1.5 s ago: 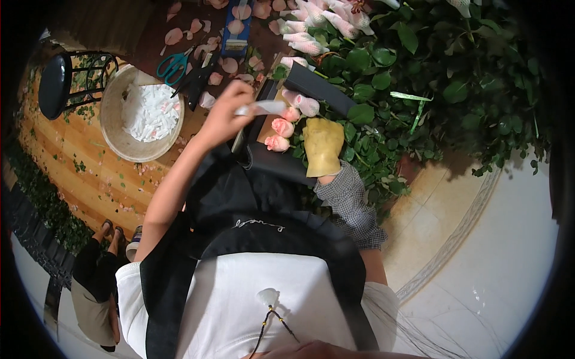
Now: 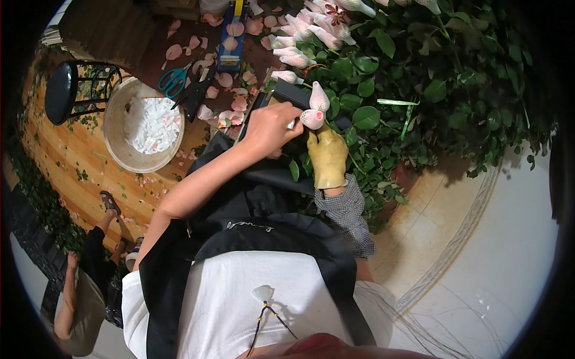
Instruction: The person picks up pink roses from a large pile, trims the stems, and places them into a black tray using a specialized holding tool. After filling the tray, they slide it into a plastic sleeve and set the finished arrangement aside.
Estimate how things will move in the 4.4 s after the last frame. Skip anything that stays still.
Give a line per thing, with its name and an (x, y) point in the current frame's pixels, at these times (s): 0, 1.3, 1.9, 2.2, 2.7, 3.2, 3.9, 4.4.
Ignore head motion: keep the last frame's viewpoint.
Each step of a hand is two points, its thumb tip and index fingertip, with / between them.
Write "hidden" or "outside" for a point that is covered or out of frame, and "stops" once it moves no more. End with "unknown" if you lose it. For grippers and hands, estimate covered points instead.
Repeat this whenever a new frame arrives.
pink rose: hidden hidden (278, 116) (278, 116) (278, 116) (278, 116) (278, 116) (273, 128)
pink rose: (312, 118) hidden (290, 117) stops
pink rose: (319, 99) (306, 116) stops
white mesh bud sleeve: (291, 125) hidden (148, 111) (146, 119) hidden hidden hidden hidden
white mesh bud sleeve: (312, 118) hidden (148, 111) (146, 119) hidden hidden hidden hidden
white mesh bud sleeve: (319, 97) (304, 115) (150, 110) (146, 119) hidden hidden hidden hidden
left hand: (298, 122)/(298, 115) (297, 119)/(278, 115) (140, 109)/(130, 110) (192, 113)/(179, 104) (286, 172)/(286, 167) (253, 121)/(249, 119) (265, 143)/(267, 133) (272, 151)/(268, 144)
right hand: (309, 133)/(315, 127) (310, 127)/(321, 98) (321, 120)/(324, 96) (319, 123)/(325, 95) (308, 141)/(320, 109) (284, 148)/(290, 140) (265, 150)/(276, 138) (276, 134)/(283, 126)

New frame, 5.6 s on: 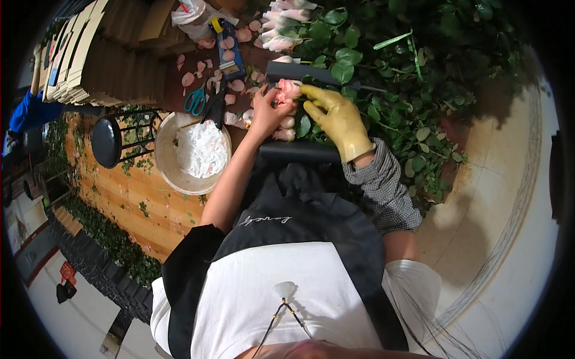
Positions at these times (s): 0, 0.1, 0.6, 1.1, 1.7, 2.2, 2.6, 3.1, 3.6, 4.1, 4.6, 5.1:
black corrugated sheet: hidden hidden hidden hidden hidden hidden hidden (354, 171) (295, 112) (299, 111) (310, 119) (307, 110)
small brown cardboard piece: hidden hidden hidden hidden hidden hidden hidden hidden hidden (163, 9) (275, 111) (305, 111)
left hand: (292, 106)/(281, 91) (294, 107)/(283, 91) (295, 110)/(283, 92) (289, 111)/(281, 97) (271, 104)/(274, 97) (311, 132)/(304, 119) (319, 128)/(310, 116) (290, 117)/(297, 104) (231, 80)/(241, 83) (168, 24)/(164, 14) (260, 104)/(261, 104) (284, 113)/(266, 107)
right hand: (304, 106)/(304, 89) (305, 101)/(302, 81) (303, 105)/(301, 86) (301, 110)/(302, 92) (302, 121)/(304, 106) (318, 104)/(317, 91) (315, 103)/(314, 88) (331, 183)/(332, 172) (306, 119)/(300, 85) (307, 119)/(300, 87) (299, 111)/(295, 88) (301, 111)/(299, 97)

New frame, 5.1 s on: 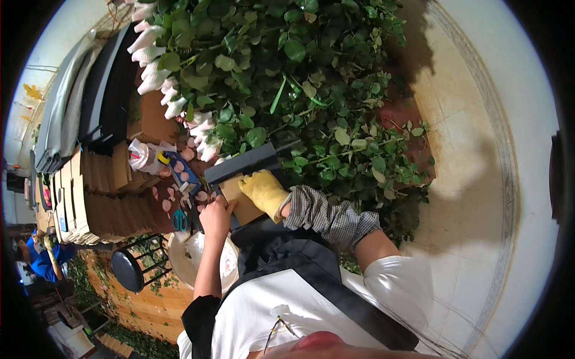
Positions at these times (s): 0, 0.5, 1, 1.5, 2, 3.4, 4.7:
black corrugated sheet: (256, 190) (254, 172) stops
small brown cardboard piece: (243, 198) (238, 199) (239, 197) (233, 190) stops
pink rose: hidden hidden (213, 143) (241, 210) (246, 216) (250, 214) (243, 209)
pink rose: hidden hidden hidden (233, 146) (233, 146) (239, 181) (242, 188)
white mesh bud sleeve: hidden hidden (211, 143) (240, 210) (246, 216) (250, 214) hidden
white mesh bud sleeve: hidden hidden hidden (233, 146) (233, 146) (239, 181) hidden
left hand: (239, 203)/(225, 205) (258, 226)/(247, 210) (265, 226)/(249, 212) (222, 191)/(238, 188) (253, 221)/(251, 204) (249, 221)/(250, 205) (246, 212)/(243, 199)
right hand: (254, 194)/(246, 184) (280, 125)/(277, 115) (317, 100)/(308, 92) (337, 158)/(330, 148) (307, 154)/(303, 136) (307, 193)/(297, 180) (314, 201)/(311, 182)

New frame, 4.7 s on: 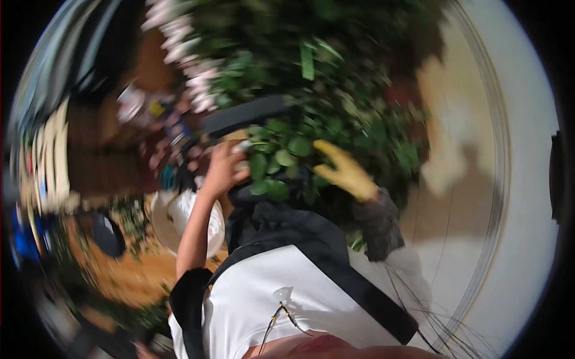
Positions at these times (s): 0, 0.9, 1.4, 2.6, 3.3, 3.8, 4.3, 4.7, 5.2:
pink rose: (243, 168) hidden hidden hidden hidden hidden (242, 185) stops
pink rose: (243, 146) (253, 153) (240, 152) (245, 164) (245, 171) (245, 175) (243, 165) stops
pink rose: hidden hidden hidden (174, 22) (197, 36) (226, 122) (240, 149) stops
pink rose: hidden hidden hidden hidden hidden hidden hidden (172, 5) (194, 106)
white mesh bud sleeve: hidden (253, 153) (240, 152) (245, 164) hidden hidden hidden hidden hidden
white mesh bud sleeve: hidden hidden hidden hidden hidden (227, 121) (240, 149) hidden hidden
left hand: (246, 171)/(244, 157) (245, 183)/(249, 168) (246, 178)/(247, 167) (246, 183)/(243, 151) (253, 177)/(249, 150) (250, 180)/(246, 154) (249, 171)/(245, 150) (245, 167)/(237, 141) (248, 167)/(233, 139)
right hand: (322, 166)/(320, 147) (326, 159)/(320, 148) (311, 165)/(307, 155) outside (279, 8)/outside (313, 119)/(306, 116) (307, 153)/(299, 140) (284, 6)/outside (317, 79)/(307, 71)

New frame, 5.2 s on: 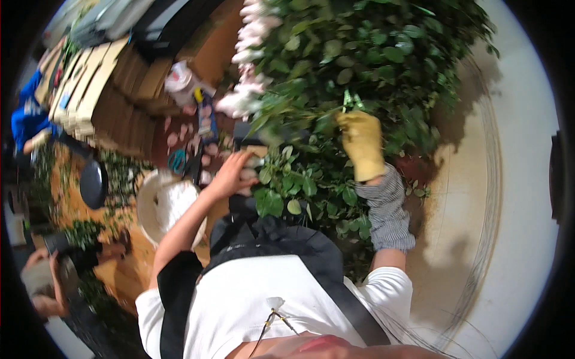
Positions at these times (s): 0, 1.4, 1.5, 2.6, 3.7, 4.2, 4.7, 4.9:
pink rose: (235, 105) (254, 152) (254, 152) (248, 152) (250, 147) stops
pink rose: hidden outside outside (252, 139) stops
white mesh bud sleeve: hidden hidden hidden (240, 190) (251, 192) (219, 185) (186, 177) (174, 174)
white mesh bud sleeve: hidden hidden hidden (246, 174) (252, 177) (255, 177) (250, 175) (178, 149)
white mesh bud sleeve: (235, 105) hidden hidden hidden (250, 147) stops
left hand: (253, 180)/(252, 150) (246, 176)/(250, 154) (246, 176)/(249, 154) (248, 178)/(250, 156) (239, 187)/(235, 196) (251, 178)/(240, 173) (236, 169)/(239, 177) (170, 153)/(177, 153)
right hand: (343, 125)/(338, 116) (354, 40)/(359, 24) (350, 42)/(355, 26) (333, 163)/(329, 154) (274, 197)/(280, 192) (272, 185)/(277, 175) (275, 182)/(274, 182) (271, 184)/(273, 181)

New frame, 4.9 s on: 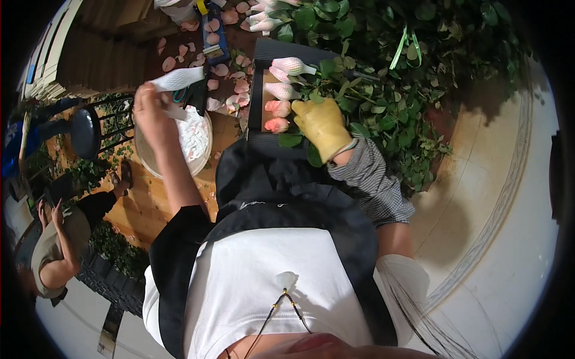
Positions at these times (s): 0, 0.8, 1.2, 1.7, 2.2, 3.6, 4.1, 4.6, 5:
pink rose: (279, 108) (280, 107) (280, 107) (280, 107) (280, 107) (280, 107) (280, 107) (290, 106) (301, 107)
pink rose: (291, 66) (291, 66) (291, 66) (291, 66) (291, 66) (307, 63) (290, 68) stops
white mesh bud sleeve: (174, 111) (243, 114) (248, 126) hidden hidden hidden (139, 127) hidden hidden
white mesh bud sleeve: (178, 80) (240, 109) (247, 112) hidden hidden hidden (138, 126) hidden hidden
white mesh bud sleeve: (281, 91) (261, 80) (251, 94) hidden hidden hidden (139, 126) hidden hidden
white mesh bud sleeve: (280, 74) (280, 74) (280, 74) (286, 73) (243, 69) hidden (138, 126) hidden hidden
white mesh bud sleeve: (291, 66) (291, 66) (291, 66) (291, 66) (291, 66) (303, 63) (138, 126) hidden hidden
left hand: (167, 87)/(176, 85) (232, 69)/(237, 75) (260, 89)/(257, 86) (289, 79)/(279, 79) (211, 68)/(215, 74) (293, 71)/(284, 73) (146, 138)/(134, 138) (253, 113)/(250, 105) (300, 123)/(292, 102)
right hand: (298, 116)/(300, 112) (304, 105)/(310, 99) (305, 89)/(317, 90) (310, 90)/(315, 84) (311, 83)/(313, 80) (321, 81)/(313, 61) (318, 87)/(315, 59) (303, 117)/(304, 110) (312, 127)/(310, 113)

